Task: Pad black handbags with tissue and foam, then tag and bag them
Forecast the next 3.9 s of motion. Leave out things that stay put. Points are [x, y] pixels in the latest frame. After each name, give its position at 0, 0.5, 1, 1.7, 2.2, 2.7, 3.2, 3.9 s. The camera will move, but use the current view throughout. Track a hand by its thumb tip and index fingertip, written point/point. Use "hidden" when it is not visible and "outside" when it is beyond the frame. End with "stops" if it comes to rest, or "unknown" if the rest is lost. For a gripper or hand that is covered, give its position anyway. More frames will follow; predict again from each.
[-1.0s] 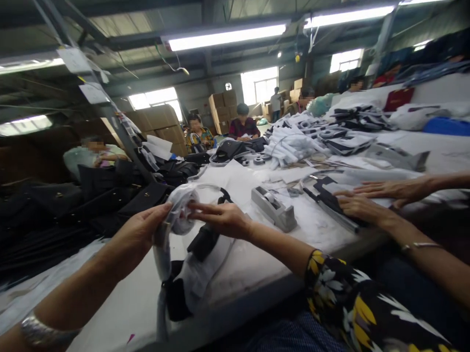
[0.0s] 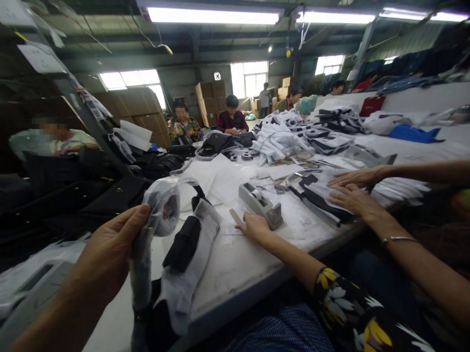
coiled plastic-wrapped handbag strap: [163, 207] [169, 208] [164, 212] [165, 210] [169, 209] [175, 212] [175, 206] [173, 206]
small cardboard strip: [237, 219] [235, 220] [220, 215] [211, 228] [200, 245] [164, 235] [125, 225] [98, 240]
left hand: [154, 211]/[159, 210] [165, 210]/[170, 210] [159, 208]/[167, 215] [158, 211]/[167, 209] [166, 212]/[175, 211] [176, 218]/[183, 209] [168, 211]/[130, 183] [163, 219]/[145, 189]
right hand: [237, 228]/[245, 222] [237, 222]/[240, 217] [227, 215]/[228, 219] [245, 232]/[243, 234] [215, 232]/[215, 235] [183, 220]/[180, 221] [175, 210]/[176, 218] [175, 226]/[164, 221]

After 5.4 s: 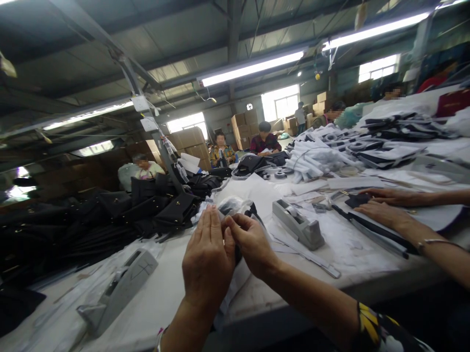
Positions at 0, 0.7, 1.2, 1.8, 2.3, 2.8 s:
coiled plastic-wrapped handbag strap: [228, 209] [222, 212] [218, 211] [220, 212] [229, 211] [231, 213]
left hand: [227, 230]/[215, 208] [222, 222]/[219, 215] [218, 218]/[215, 212] [217, 220]/[215, 214] [224, 222]/[221, 213] [227, 231]/[222, 220]
right hand: [224, 219]/[222, 226] [255, 211]/[251, 211] [301, 204]/[301, 218] [316, 233]/[320, 237] [236, 225]/[238, 234] [224, 225]/[235, 235]

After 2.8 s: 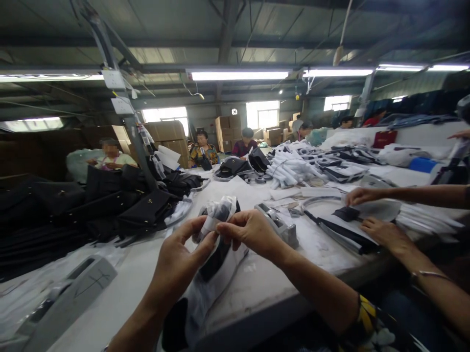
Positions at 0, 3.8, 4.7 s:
coiled plastic-wrapped handbag strap: [219, 214] [212, 225] hidden
brown hang tag with string: hidden [254, 194] [276, 236]
right hand: [215, 227]/[224, 238] [263, 158]/[265, 161] [289, 197]/[286, 199]

